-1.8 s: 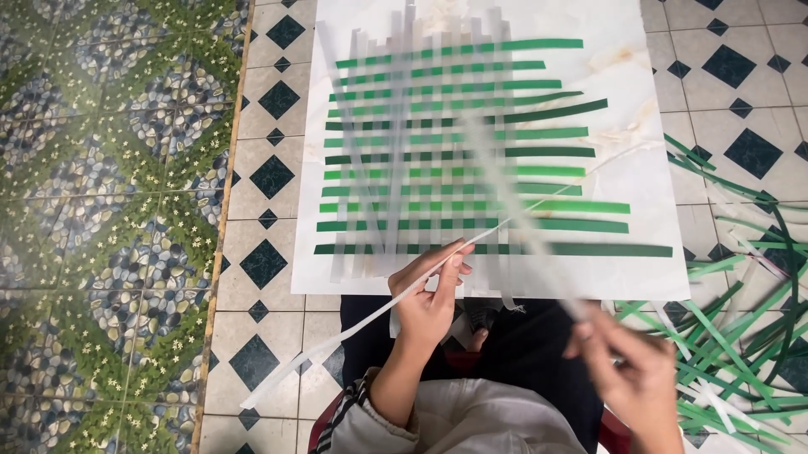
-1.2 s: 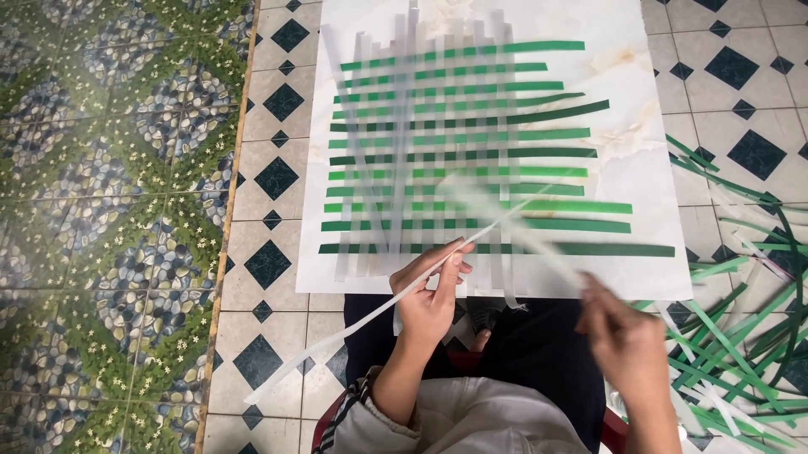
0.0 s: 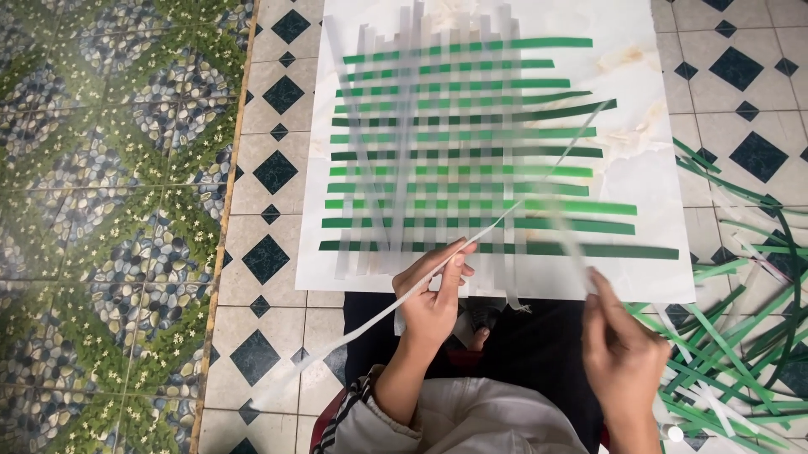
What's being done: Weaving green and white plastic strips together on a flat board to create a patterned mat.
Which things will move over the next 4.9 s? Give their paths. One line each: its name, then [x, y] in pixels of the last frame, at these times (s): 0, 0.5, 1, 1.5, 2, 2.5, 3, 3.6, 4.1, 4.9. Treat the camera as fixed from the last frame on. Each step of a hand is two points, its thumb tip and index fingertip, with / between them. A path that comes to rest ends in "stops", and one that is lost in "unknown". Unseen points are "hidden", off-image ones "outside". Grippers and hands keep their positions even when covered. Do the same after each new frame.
translucent white plastic strip: [444, 261] [445, 262] [445, 262] [444, 263] [445, 261] [448, 261] [449, 263] [446, 264] [447, 264] [463, 260]
translucent white plastic strip: [590, 284] [624, 279] [595, 276] [579, 290] [539, 314] [521, 317] [545, 298] [530, 320] [555, 311] [595, 289]
left hand: [460, 258]/[464, 240] [459, 259]/[464, 242] [460, 258]/[466, 241] [460, 258]/[463, 241] [460, 257]/[465, 243] [463, 259]/[468, 242] [464, 259]/[469, 243] [459, 262]/[465, 256] [462, 261]/[465, 247] [465, 262]/[472, 249]
right hand: [594, 301]/[595, 275] [619, 296]/[628, 267] [597, 295]/[599, 267] [598, 317]/[596, 281] [563, 339]/[551, 307] [539, 334]/[529, 304] [556, 322]/[558, 308] [550, 336]/[533, 306] [571, 329]/[558, 298] [592, 312]/[584, 287]

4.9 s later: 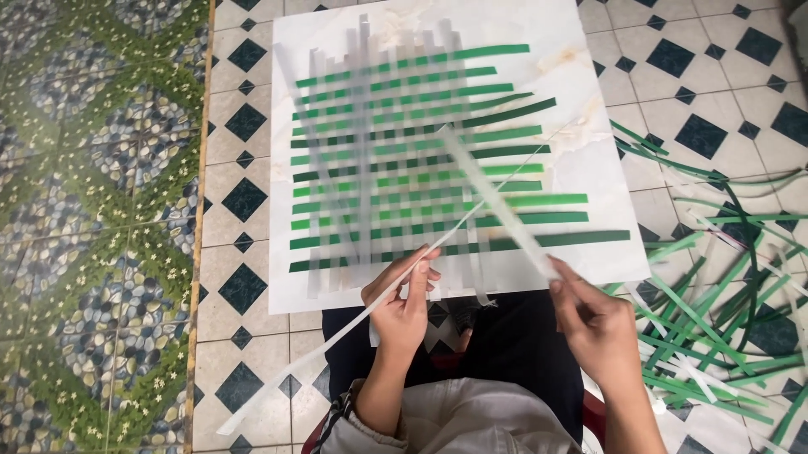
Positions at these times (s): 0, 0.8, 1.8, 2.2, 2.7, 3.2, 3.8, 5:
translucent white plastic strip: [417, 262] [418, 264] [415, 266] [430, 210] [406, 169] [389, 136] stops
translucent white plastic strip: [550, 275] [540, 299] [609, 271] [713, 287] [685, 249] [589, 250] [621, 287] [587, 304]
left hand: [423, 265]/[428, 251] [426, 265]/[429, 248] [424, 267]/[427, 249] [352, 203]/[361, 212] [403, 105]/[395, 97] [454, 152]/[452, 136] [503, 217]/[502, 185] [506, 237]/[520, 230]
right hand: [550, 297]/[540, 274] [556, 304]/[542, 289] [610, 292]/[609, 265] [710, 288]/[722, 269] [678, 281]/[678, 264] [585, 282]/[585, 252] [638, 302]/[628, 300] [587, 313]/[584, 315]

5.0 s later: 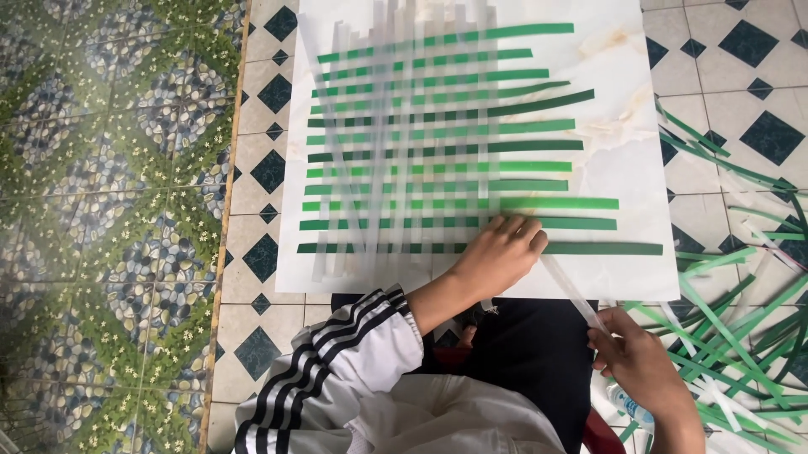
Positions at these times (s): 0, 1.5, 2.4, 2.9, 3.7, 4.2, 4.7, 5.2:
translucent white plastic strip: [596, 324] [592, 319] [587, 315] [589, 312] [589, 317] [572, 309] [566, 305] [575, 312]
left hand: [516, 244]/[531, 238] [534, 256]/[532, 242] [525, 245]/[535, 237] [530, 211]/[541, 188] [540, 211]/[537, 192] [542, 216]/[539, 193] [539, 215]/[538, 181] [539, 217]/[541, 183]
right hand: [595, 334]/[592, 335] [594, 325]/[596, 337] [591, 320]/[592, 344] [595, 314]/[593, 334] [588, 327]/[591, 322] [572, 321]/[574, 325] [566, 319]/[569, 321] [573, 325]/[581, 335]

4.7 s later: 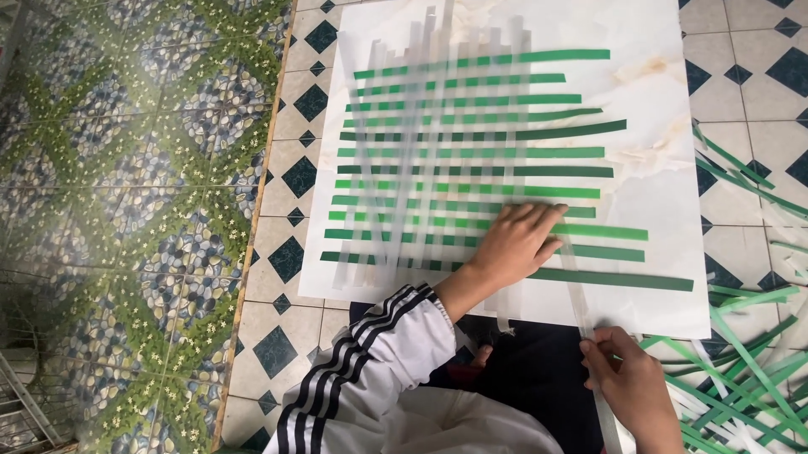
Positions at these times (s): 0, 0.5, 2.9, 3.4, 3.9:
translucent white plastic strip: [587, 333] [596, 341] [578, 318] hidden hidden
left hand: [563, 240]/[564, 206] [563, 242]/[567, 208] [564, 270]/[558, 201] [532, 233]/[544, 199] [530, 228]/[540, 200]
right hand: [586, 347]/[589, 350] [593, 354]/[601, 366] [588, 314]/[593, 317] unknown

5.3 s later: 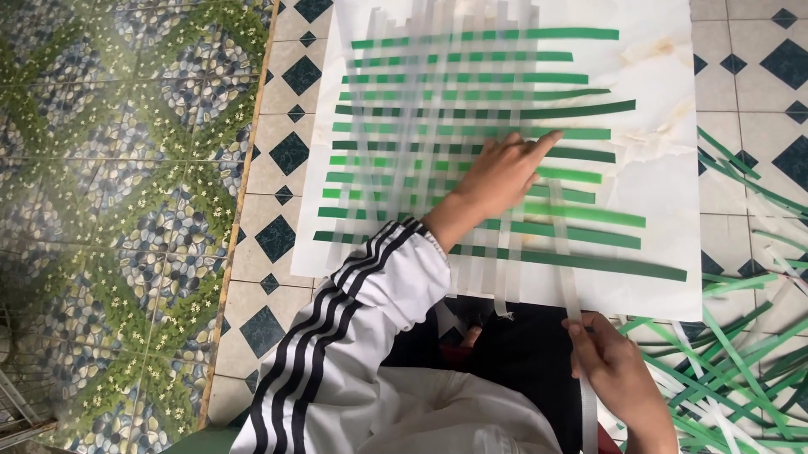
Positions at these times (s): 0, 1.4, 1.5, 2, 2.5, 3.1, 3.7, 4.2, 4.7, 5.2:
translucent white plastic strip: [573, 315] [569, 318] [570, 320] [574, 309] [566, 299] [570, 294] [571, 293] [569, 286] stops
left hand: [531, 180]/[558, 135] [533, 182]/[553, 143] [532, 168]/[546, 139] [527, 177]/[560, 144] [530, 174]/[556, 139] [538, 161]/[552, 118] [561, 152]/[560, 94] [555, 146]/[559, 104] [558, 157]/[556, 112] [563, 156]/[563, 102]
right hand: [575, 330]/[565, 338] [580, 332]/[575, 329] [573, 343]/[573, 332] [575, 336]/[585, 323] [565, 320]/[575, 304] [569, 321]/[580, 296] [570, 328]/[579, 299] [568, 320]/[579, 292] [568, 324]/[568, 315] [569, 323]/[573, 313]

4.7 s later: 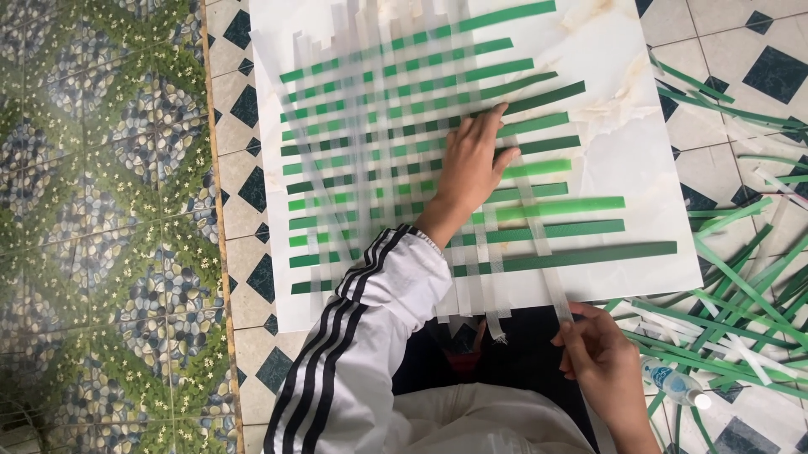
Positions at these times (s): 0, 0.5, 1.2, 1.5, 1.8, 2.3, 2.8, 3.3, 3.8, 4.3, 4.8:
translucent white plastic strip: [555, 288] [557, 286] [554, 277] [549, 275] [543, 274] [540, 273] [537, 271] [537, 273] [542, 268] [542, 244] [541, 234]
left hand: [518, 149]/[504, 104] [523, 148]/[507, 94] [526, 151]/[505, 96] [524, 149]/[502, 97] [523, 150]/[499, 98] [524, 149]/[499, 97] [526, 152]/[507, 98] [527, 153]/[505, 99] [530, 156]/[504, 96] [526, 132]/[505, 31] [522, 140]/[506, 32]
right hand: [566, 326]/[564, 313] [567, 324]/[569, 311] [564, 315]/[566, 320] [559, 311]/[562, 299] [552, 307]/[550, 293] [550, 315]/[550, 287] [547, 308]/[544, 281] [547, 318]/[547, 289] [554, 307]/[550, 278] [562, 311]/[561, 301] [563, 302]/[561, 297]

